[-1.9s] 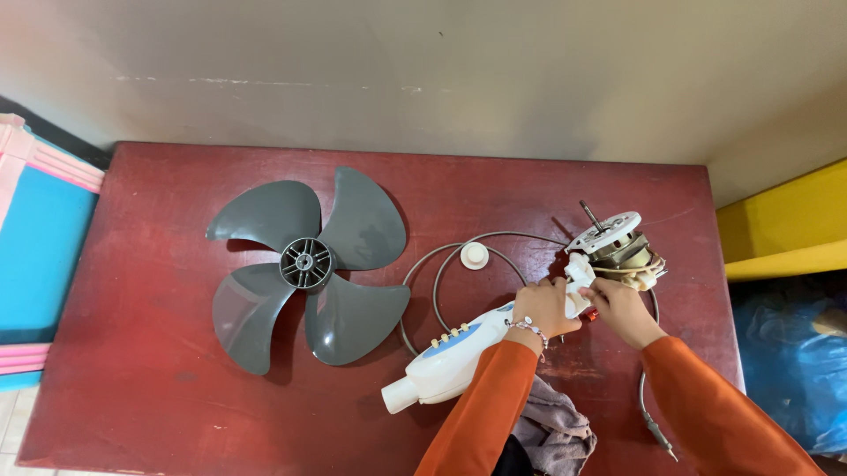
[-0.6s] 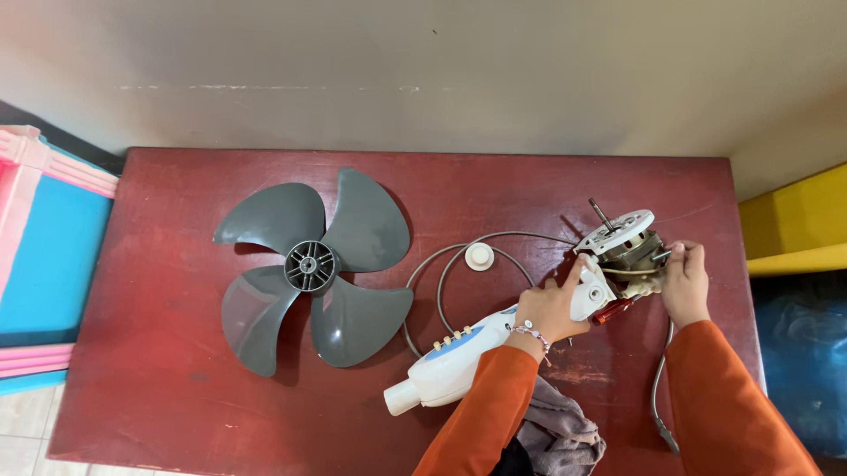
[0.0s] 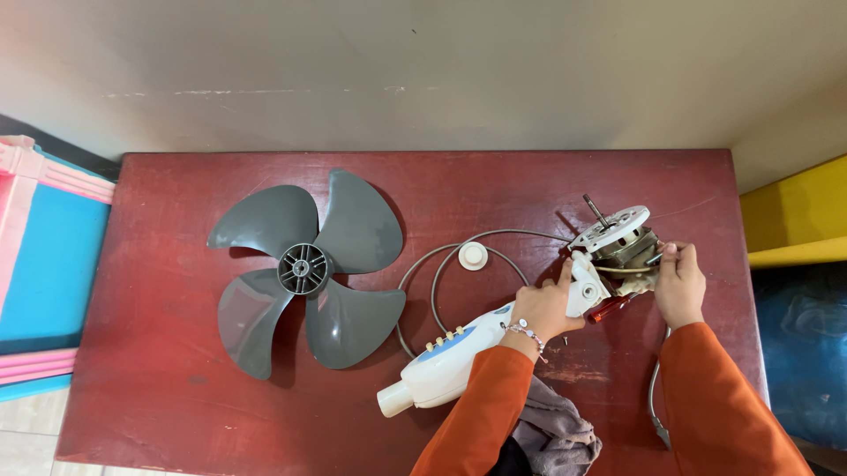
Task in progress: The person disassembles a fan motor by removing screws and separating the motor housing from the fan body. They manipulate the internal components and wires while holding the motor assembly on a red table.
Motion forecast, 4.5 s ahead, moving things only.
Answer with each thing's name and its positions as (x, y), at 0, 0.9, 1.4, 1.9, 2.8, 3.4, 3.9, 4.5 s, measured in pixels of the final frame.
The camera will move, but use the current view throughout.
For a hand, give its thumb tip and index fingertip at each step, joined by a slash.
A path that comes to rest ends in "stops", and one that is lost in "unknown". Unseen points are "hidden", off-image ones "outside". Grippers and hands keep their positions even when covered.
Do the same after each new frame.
metal pivot bolt: (654, 259) (594, 292) (590, 292) hidden hidden hidden hidden (589, 297)
right hand: (668, 247)/(664, 252) (607, 299)/(604, 286) (606, 311)/(598, 295) (605, 304)/(606, 296) (588, 293)/(602, 298) (591, 289)/(600, 295) (595, 293)/(603, 296) (612, 324)/(604, 303)

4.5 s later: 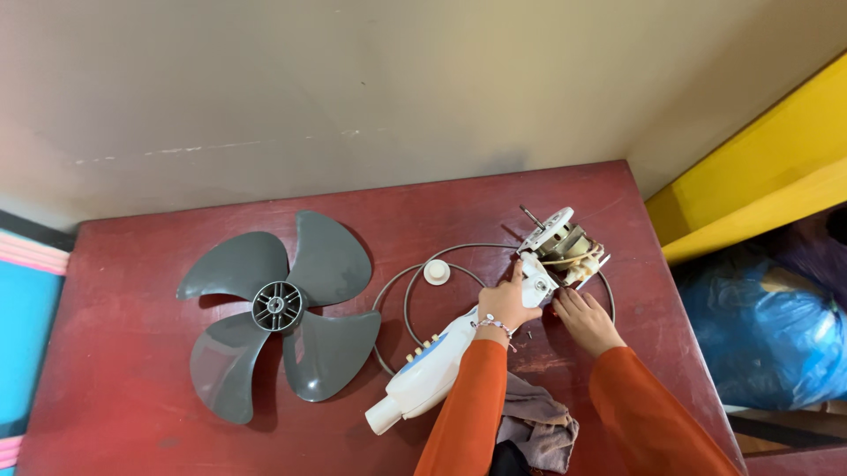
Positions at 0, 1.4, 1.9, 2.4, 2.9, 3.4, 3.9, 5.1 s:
red-handled screwdriver: hidden (579, 294) (581, 297) (567, 297) (571, 301) (578, 290) (565, 301) (550, 272)
right hand: (566, 315)/(556, 297) (576, 286)/(600, 282) (565, 290)/(587, 294) (555, 307)/(574, 297) (606, 316)/(590, 298) (584, 296)/(603, 296) (595, 323)/(596, 318) (543, 292)/(565, 287)

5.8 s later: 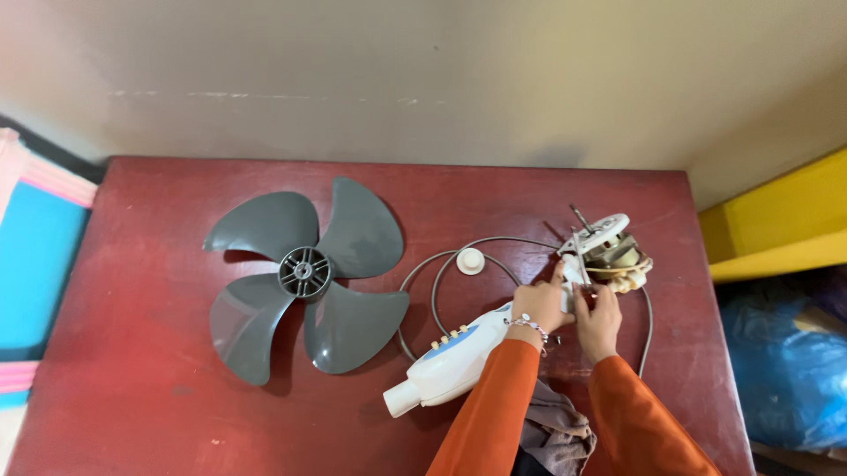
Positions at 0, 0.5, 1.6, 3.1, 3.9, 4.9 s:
red-handled screwdriver: (584, 272) (595, 270) (566, 276) (593, 279) (575, 320) (599, 342)
right hand: (576, 289)/(588, 288) (577, 284)/(585, 296) (571, 292)/(582, 290) (593, 289)/(595, 295) (552, 336)/(556, 340) (597, 357)/(607, 355)

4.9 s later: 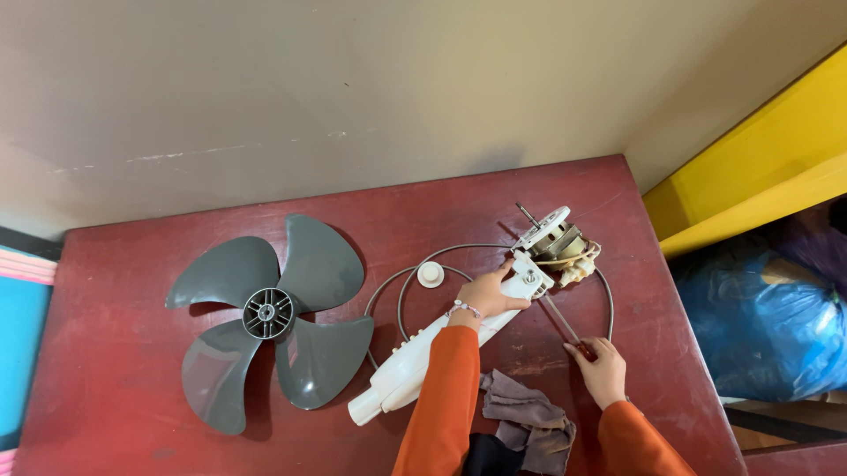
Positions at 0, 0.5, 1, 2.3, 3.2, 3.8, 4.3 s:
red-handled screwdriver: (569, 331) (588, 322) (597, 261) (601, 278) (627, 280) (622, 307) (577, 323)
left hand: (529, 308)/(508, 256) (540, 282)/(511, 240) (544, 240)/(531, 236) (546, 282)/(525, 252) (555, 315)/(556, 260) (551, 306)/(549, 290) (552, 307)/(548, 292)
right hand: (569, 346)/(580, 342) (580, 343)/(582, 334) (594, 275)/(585, 266) (595, 296)/(591, 281) (609, 300)/(616, 278) (602, 327)/(611, 313) (561, 339)/(576, 339)

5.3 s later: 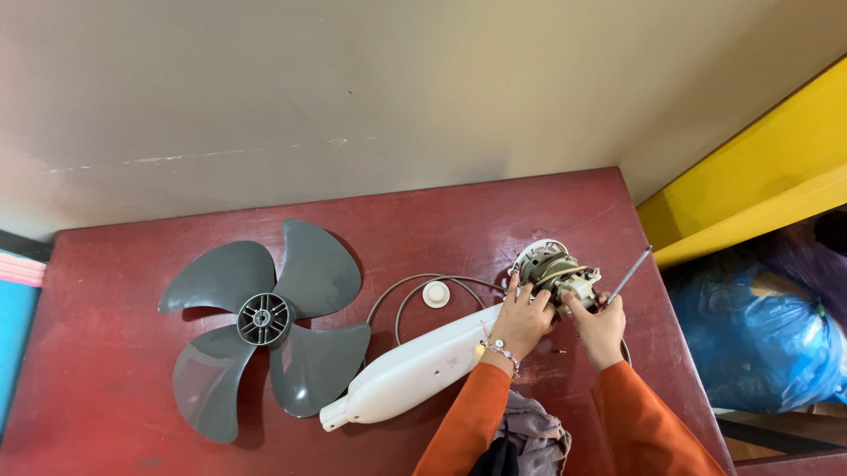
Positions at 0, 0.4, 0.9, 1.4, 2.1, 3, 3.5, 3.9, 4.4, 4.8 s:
white fan body with motor: (483, 328) (481, 328) (484, 335) (477, 310) (462, 306) (475, 315) (478, 320) stops
red-handled screwdriver: (622, 283) (613, 277) (617, 265) (598, 214) (558, 195) (608, 223) (625, 275) (588, 336) (637, 336) (648, 301)
left hand: (550, 324)/(544, 313) (487, 348)/(474, 302) (492, 355)/(478, 309) (489, 336)/(467, 287) (489, 309)/(465, 276) (556, 276)/(549, 227) (564, 289)/(560, 244) (563, 286)/(558, 240) (564, 290)/(562, 243) (567, 291)/(566, 243)
right hand: (566, 294)/(594, 299) (559, 299)/(584, 288) (565, 291)/(596, 297) (546, 253)/(590, 248) (531, 228)/(562, 229) (572, 261)/(600, 254) (607, 277)/(622, 274) (558, 360)/(579, 356) (591, 346)/(611, 356) (586, 298)/(617, 309)

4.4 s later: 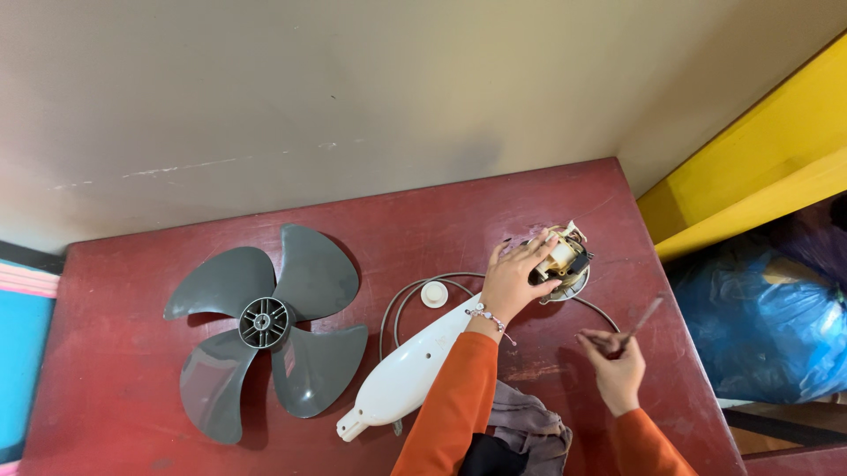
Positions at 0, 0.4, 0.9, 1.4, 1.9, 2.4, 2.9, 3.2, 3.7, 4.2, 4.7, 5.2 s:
red-handled screwdriver: (635, 328) (644, 292) (639, 279) (632, 270) (623, 276) (618, 271) (619, 284) (646, 287) (645, 328) (635, 316) (613, 290) (617, 288)
left hand: (559, 283)/(556, 236) (562, 284)/(560, 236) (562, 285)/(562, 237) (562, 286)/(562, 238) (559, 283)/(558, 235) (559, 283)/(559, 236) (561, 284)/(559, 237) (562, 285)/(560, 238) (566, 299)/(566, 243) stops
right hand: (589, 339)/(610, 348) (581, 290)/(613, 301) (581, 276)/(610, 287) (575, 275)/(606, 283) (579, 284)/(603, 284) (575, 276)/(598, 281) (607, 283)/(598, 286) (628, 311)/(627, 295) (605, 397)/(623, 328) (653, 302)/(639, 311) (623, 274)/(618, 284) (627, 271)/(621, 279)

